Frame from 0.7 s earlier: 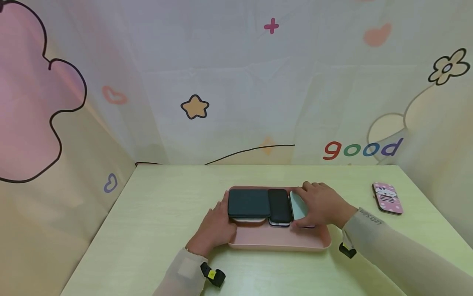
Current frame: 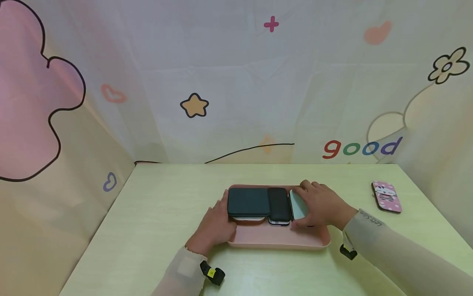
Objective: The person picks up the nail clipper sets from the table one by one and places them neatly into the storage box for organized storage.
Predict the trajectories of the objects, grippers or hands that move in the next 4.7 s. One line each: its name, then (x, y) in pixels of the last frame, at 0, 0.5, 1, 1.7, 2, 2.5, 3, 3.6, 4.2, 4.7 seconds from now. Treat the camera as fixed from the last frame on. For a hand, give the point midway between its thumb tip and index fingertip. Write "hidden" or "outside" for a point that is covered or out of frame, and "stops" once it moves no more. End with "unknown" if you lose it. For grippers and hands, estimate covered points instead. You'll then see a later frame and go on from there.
right hand: (288, 203) (291, 206) (291, 204) (292, 205) (296, 201) (327, 187) (354, 190) (366, 193) stops

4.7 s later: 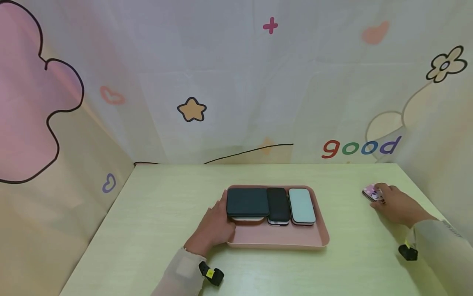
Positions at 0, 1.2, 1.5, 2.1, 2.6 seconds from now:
pink cartoon nail clipper case: (380, 196) (334, 194) (320, 192) (294, 197) (290, 199)
right hand: (364, 194) (322, 193) (307, 192) (285, 199) (280, 201)

